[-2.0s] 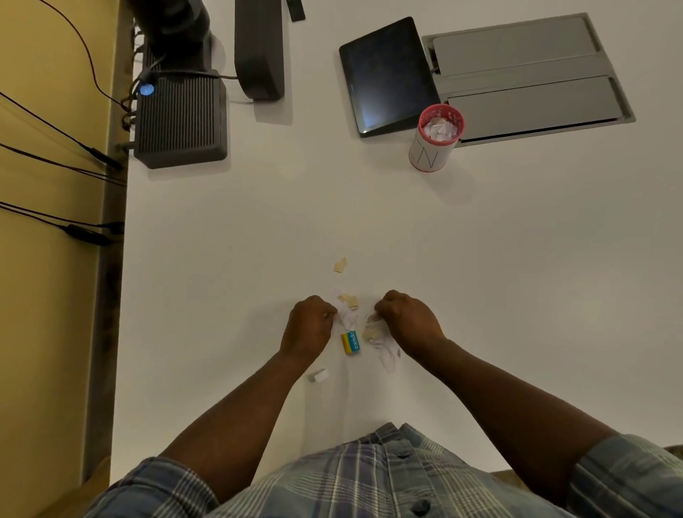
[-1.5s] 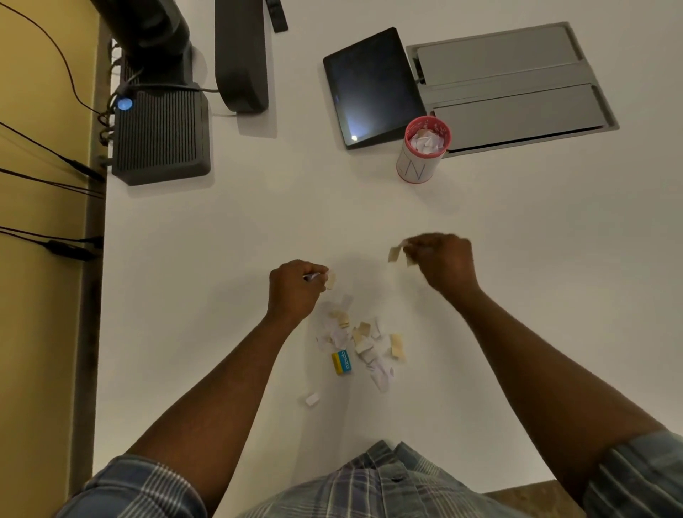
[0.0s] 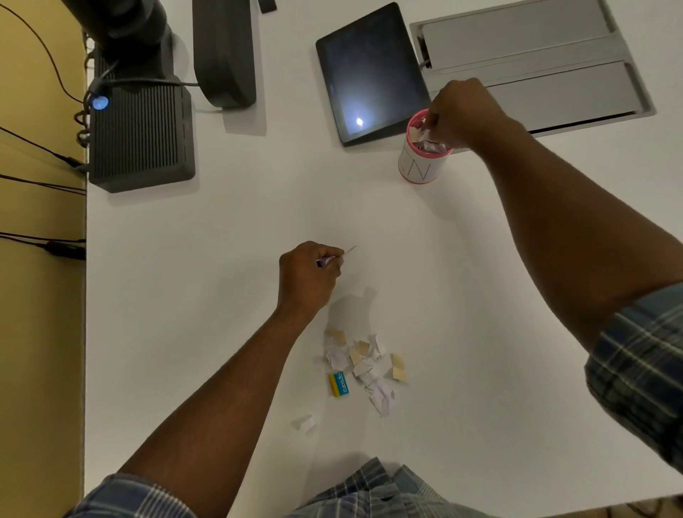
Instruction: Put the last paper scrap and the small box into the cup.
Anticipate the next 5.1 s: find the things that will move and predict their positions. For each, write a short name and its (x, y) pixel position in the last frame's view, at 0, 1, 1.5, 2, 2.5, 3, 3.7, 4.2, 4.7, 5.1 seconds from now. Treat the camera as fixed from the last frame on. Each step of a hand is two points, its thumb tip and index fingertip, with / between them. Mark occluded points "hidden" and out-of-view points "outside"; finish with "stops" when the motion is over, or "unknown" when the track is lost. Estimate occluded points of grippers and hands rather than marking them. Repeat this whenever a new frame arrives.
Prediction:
small blue and yellow box: (338, 383) (338, 383) (338, 383) (338, 383) (338, 383) (338, 383) (338, 383) (327, 375) (328, 367) (336, 374)
white paper scrap: (333, 257) (436, 123) hidden hidden hidden hidden hidden hidden hidden hidden
bunch of white and beige paper scraps: (369, 363) (369, 363) (369, 363) (369, 363) (369, 363) (362, 361) (362, 370) (345, 347) (333, 353) (329, 356)
bunch of white paper scraps: (336, 356) (336, 356) (336, 356) (336, 356) (336, 356) (336, 356) (336, 356) (330, 346) (324, 355) (319, 359)
left hand: (337, 258)/(339, 253) (432, 116)/(432, 109) (452, 132)/(444, 107) (452, 148)/(438, 142) (357, 191)/(361, 168) (338, 337)/(343, 311) (320, 434)/(293, 374) (344, 384)/(318, 323) (325, 364)/(331, 351) (312, 362)/(317, 354)
right hand: (433, 132)/(443, 119) (446, 209)/(448, 197) (405, 278)/(423, 247) (404, 277)/(422, 248) (418, 277)/(421, 255) (372, 360)/(363, 333) (365, 427)/(381, 352) (333, 379)/(359, 328) (339, 366)/(341, 351) (345, 366)/(341, 357)

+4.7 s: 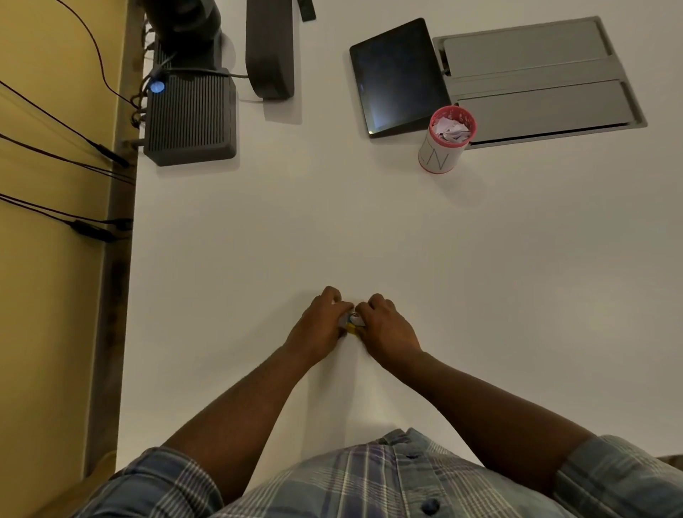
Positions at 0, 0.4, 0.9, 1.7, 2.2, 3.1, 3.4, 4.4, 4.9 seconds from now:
small blue and yellow box: (350, 325) (356, 332) (374, 302) (435, 188) (452, 123) (443, 136) stops
bunch of white and beige paper scraps: (353, 316) (350, 318) (380, 291) (451, 180) (458, 110) (447, 125) (456, 126) stops
bunch of white paper scraps: (345, 318) (340, 321) (327, 305) (387, 209) (433, 116) (437, 104) (455, 118) hidden hidden
small bunch of beige and white scraps: hidden hidden (325, 331) (325, 331) (325, 331) (325, 331) (325, 331) (325, 331) (335, 312)
left hand: (347, 323)/(352, 312) (335, 321)/(339, 316) (329, 304)/(331, 300) (390, 209)/(388, 203) (429, 114)/(426, 109) (434, 98)/(430, 93) (455, 111)/(453, 110) (389, 164)/(399, 146) (341, 316)/(330, 291)
right hand: (358, 326)/(361, 314) (364, 327)/(360, 319) (385, 297)/(384, 297) (444, 187)/(449, 183) (459, 109)/(464, 108) (454, 135)/(452, 113) (497, 116)/(487, 115) (424, 244)/(417, 236) (376, 318)/(368, 300)

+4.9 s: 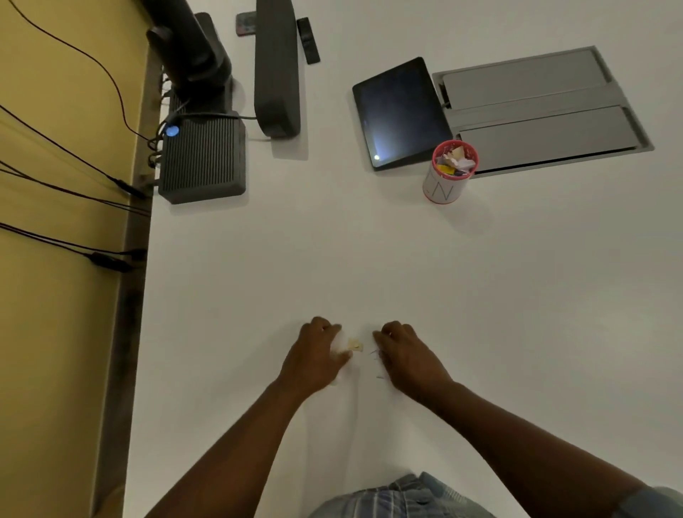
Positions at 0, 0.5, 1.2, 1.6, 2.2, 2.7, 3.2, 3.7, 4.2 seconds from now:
small bunch of beige and white scraps: (344, 345) hidden hidden hidden (302, 314) (373, 232) (454, 138) (457, 154) (453, 155)
small bunch of white scraps: (377, 358) (370, 361) hidden hidden (429, 300) (472, 174) (460, 143) (463, 159) (455, 166)
left hand: (349, 351)/(338, 324) (337, 362)/(340, 360) (337, 357)/(342, 363) (338, 359)/(341, 367) (296, 315)/(297, 309) (393, 201)/(392, 197) (449, 132)/(454, 135) (459, 152)/(456, 146) (460, 143)/(453, 145)
right hand: (386, 352)/(377, 333) (376, 367)/(375, 356) (359, 362)/(351, 356) (361, 363)/(356, 360) (428, 305)/(431, 303) (472, 176)/(474, 171) (465, 142)/(464, 145) (466, 148)/(469, 141) (463, 157)/(470, 154)

